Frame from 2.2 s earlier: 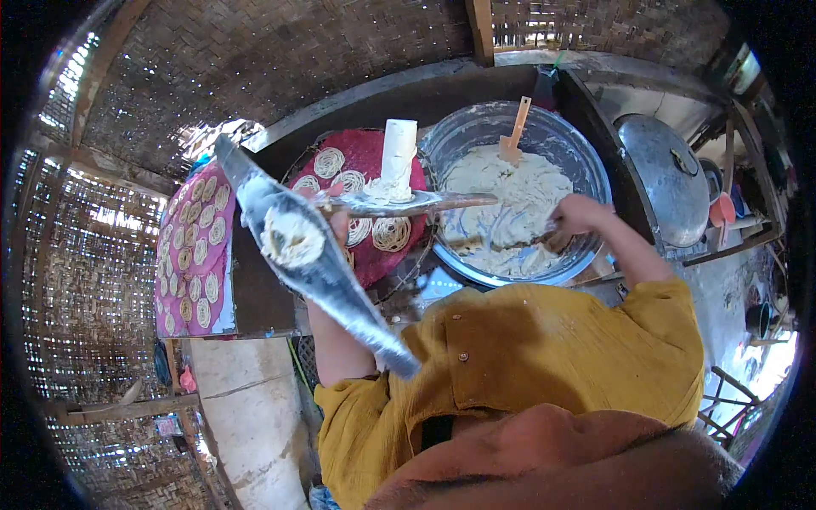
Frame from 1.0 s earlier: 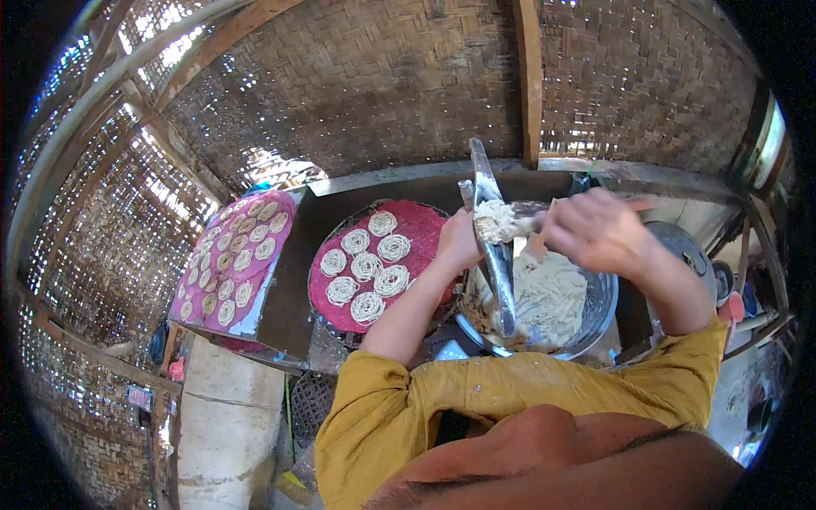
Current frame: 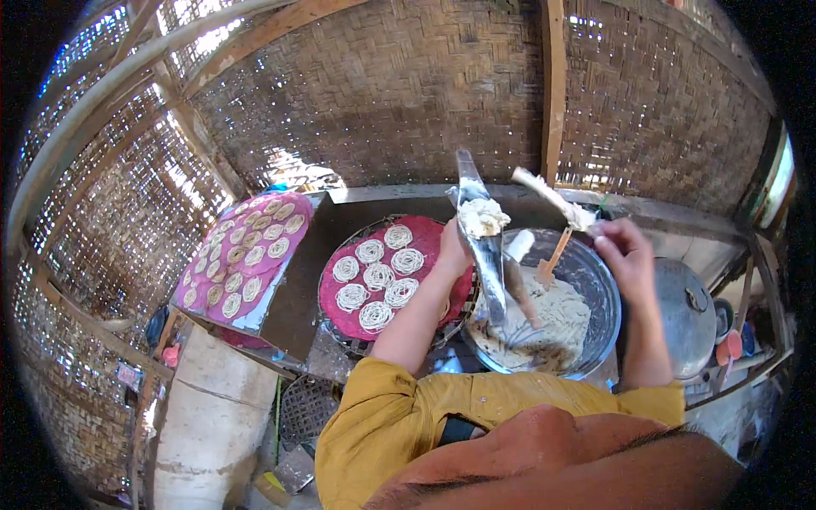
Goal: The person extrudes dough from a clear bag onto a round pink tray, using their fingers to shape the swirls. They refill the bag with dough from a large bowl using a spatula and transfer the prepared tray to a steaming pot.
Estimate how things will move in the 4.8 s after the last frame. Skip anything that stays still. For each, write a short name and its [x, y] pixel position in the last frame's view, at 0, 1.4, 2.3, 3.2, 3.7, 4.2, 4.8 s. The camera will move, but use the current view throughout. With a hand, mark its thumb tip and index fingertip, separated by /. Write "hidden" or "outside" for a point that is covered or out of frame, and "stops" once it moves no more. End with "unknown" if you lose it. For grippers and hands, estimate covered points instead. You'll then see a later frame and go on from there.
metal dough press barrel with handles: [482, 229] [478, 223] [402, 254] [440, 260] [437, 268] [320, 358] [365, 305]
wooden press plunger with white piston: [510, 270] [508, 276] [516, 261] [517, 236] [457, 253] [321, 344] [370, 293]
long brown-handled dough spoon: [561, 204] [533, 271] hidden hidden hidden hidden hidden
left hand: [502, 235]/[498, 219] [479, 221]/[482, 215] [443, 270]/[435, 211] [460, 270]/[453, 240] [453, 281]/[443, 257] [340, 323]/[326, 314] [362, 293]/[363, 282]
right hand: [597, 243]/[597, 233] [550, 286]/[557, 274] [552, 261]/[506, 261] [516, 269]/[527, 198] [463, 307]/[462, 242] [489, 262]/[488, 268] [488, 312]/[466, 325]

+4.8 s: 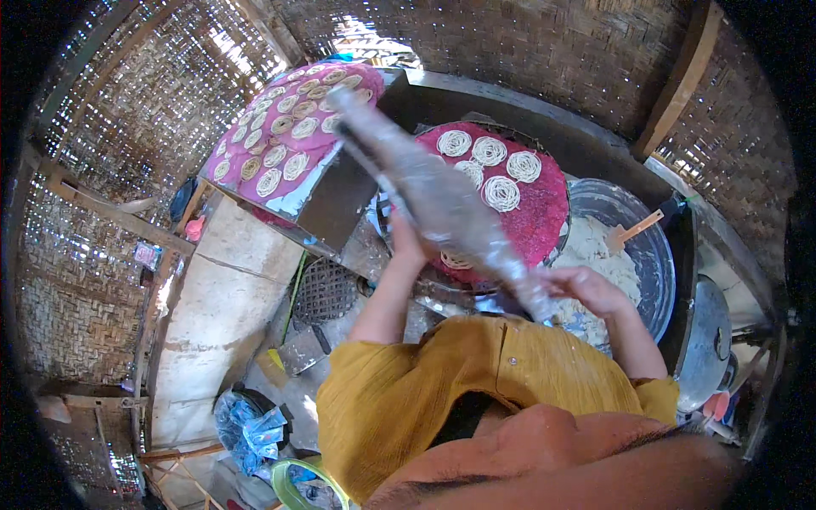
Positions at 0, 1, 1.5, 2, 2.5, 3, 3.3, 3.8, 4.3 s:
metal dough press barrel with handles: [431, 214] [519, 213] [517, 215] [514, 216] [527, 214] [549, 199] [549, 187] [554, 185] [541, 170]
wooden press plunger with white piston: [441, 201] [532, 189] [538, 199] [539, 206] [555, 215] [578, 199] [578, 185] [568, 170] [562, 163]
left hand: [433, 201]/[435, 186] [425, 106]/[461, 112] [405, 105]/[440, 117] [401, 109]/[436, 122] [533, 206]/[539, 219] [523, 238]/[526, 218] [498, 116]/[515, 120] [469, 75]/[508, 66] [444, 68]/[483, 51]
right hand: [572, 276]/[538, 274] [587, 243]/[573, 265] [595, 275]/[588, 274] [593, 278]/[583, 263] [604, 290]/[595, 268] [612, 275]/[602, 253] [618, 260]/[602, 248] [606, 201]/[596, 236] [607, 207]/[607, 234]

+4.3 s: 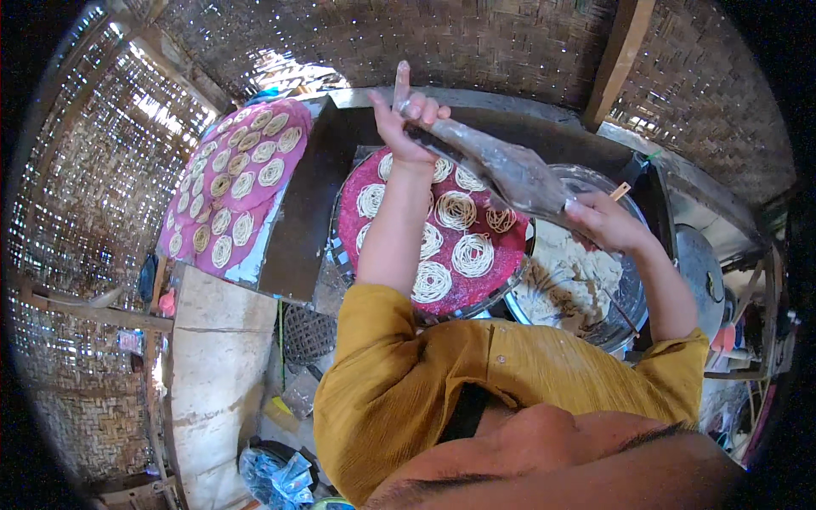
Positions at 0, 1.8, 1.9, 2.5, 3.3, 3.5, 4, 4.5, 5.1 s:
metal dough press barrel with handles: [491, 189] [542, 161] [540, 162] [335, 309] [372, 309] [364, 286] stops
wooden press plunger with white piston: [513, 172] [568, 157] [566, 158] [326, 289] hidden hidden hidden hidden hidden
round pink mesh mat with raw dough swirls: [433, 231] [433, 231] [433, 231] [433, 231] [429, 213] [429, 213] [426, 214] [430, 211] [242, 224]
round woven bamboo lattice tray: [431, 238] [431, 238] [431, 238] [431, 238] [429, 225] [430, 229] [426, 217] stops
left hand: [364, 96]/[404, 66] [514, 204]/[506, 190] [511, 210]/[506, 188] [336, 259]/[333, 245] [354, 273]/[348, 270] [315, 252]/[307, 246] [342, 226]/[328, 218] [336, 213]/[338, 200] [181, 245]/[178, 233]
right hand: [569, 207]/[574, 230] [599, 223]/[599, 224] [598, 222]/[599, 224] [526, 178]/[522, 155] [513, 173]/[517, 167] [506, 173]/[511, 166] [508, 173]/[504, 156] [513, 166]/[501, 151] [285, 150]/[274, 137]

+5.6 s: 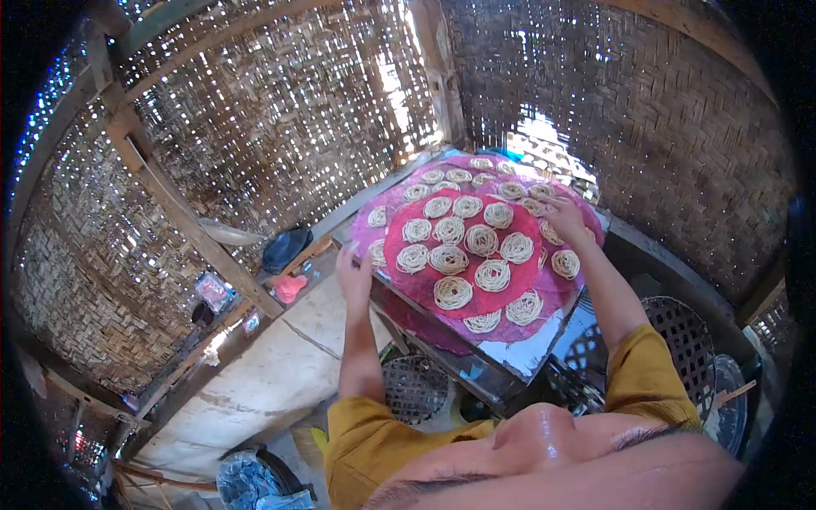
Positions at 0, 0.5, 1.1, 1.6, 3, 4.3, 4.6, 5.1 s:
round woven bamboo lattice tray: [669, 351] [657, 376] [654, 376] [655, 378] hidden [605, 487] stops
left hand: [370, 258]/[358, 250] [384, 419]/[378, 422] [475, 393]/[475, 396] [604, 390]/[596, 383] [635, 404]/[617, 410] [631, 387]/[635, 386] [631, 390]/[630, 392] [670, 431]/[645, 418]
right hand: [547, 217]/[548, 200] [694, 320]/[697, 304] [699, 458]/[703, 449] [670, 478]/[673, 468] unknown

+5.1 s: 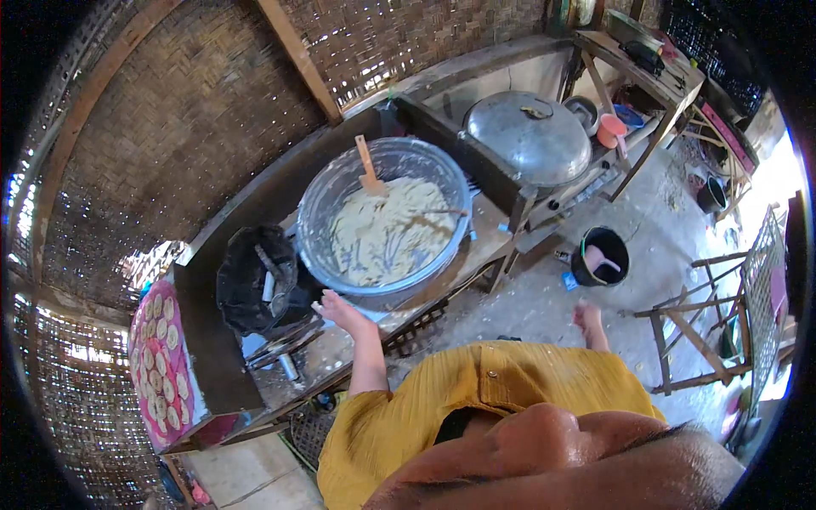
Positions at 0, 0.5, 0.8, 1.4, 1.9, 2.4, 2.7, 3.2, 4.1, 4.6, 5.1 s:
large domed metal pot lid: [528, 138] [528, 138] [527, 136] [522, 149] [504, 89] [441, 87] [412, 114] [423, 113] [409, 116] stops
orange spatula: [369, 168] [369, 168] [369, 168] [369, 168] [369, 168] [369, 168] [369, 168] [369, 168] [377, 177] [399, 195] [395, 206]
left hand: [328, 287]/[318, 301] [336, 280]/[310, 295] [336, 286]/[311, 302] [332, 294]/[310, 314] [335, 293]/[313, 313] [339, 288]/[315, 306] [341, 281]/[316, 301] [345, 277]/[318, 296] [345, 273]/[319, 292] [346, 274]/[319, 291] [330, 275]/[311, 295]
right hand: [580, 305]/[578, 311] [559, 141]/[556, 137] [547, 109]/[550, 105] [531, 110]/[538, 115] [515, 50]/[525, 56] [436, 35]/[445, 36] [403, 59]/[411, 60] [410, 68]/[415, 70] [385, 156]/[388, 154] [425, 191]/[407, 175] [616, 287]/[616, 277]

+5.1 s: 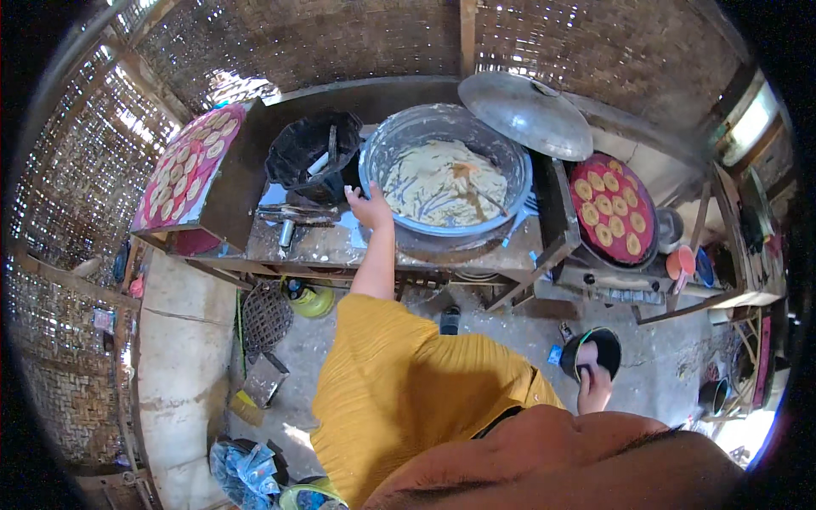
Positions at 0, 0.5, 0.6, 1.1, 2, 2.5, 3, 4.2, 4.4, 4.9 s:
stack of steamer trays with cooked swirls: [609, 210] [609, 210] [609, 210] [609, 210] [609, 210] [609, 210] [609, 210] [676, 211] [662, 200] [451, 104]
left hand: [373, 184]/[347, 189] [341, 193]/[324, 196] [347, 189]/[333, 193] [536, 313]/[536, 302] [538, 268]/[542, 276] [535, 274]/[538, 273] [551, 263]/[547, 260] [633, 151]/[631, 132] [613, 105]/[606, 76] [311, 47]/[291, 25]
right hand: [583, 377]/[590, 370] [544, 436]/[550, 431] [549, 433]/[554, 428] [591, 372]/[595, 369] [676, 216]/[671, 220] [642, 192]/[631, 197] [644, 185]/[642, 184] [752, 141]/[748, 127] [750, 114]/[746, 97] outside

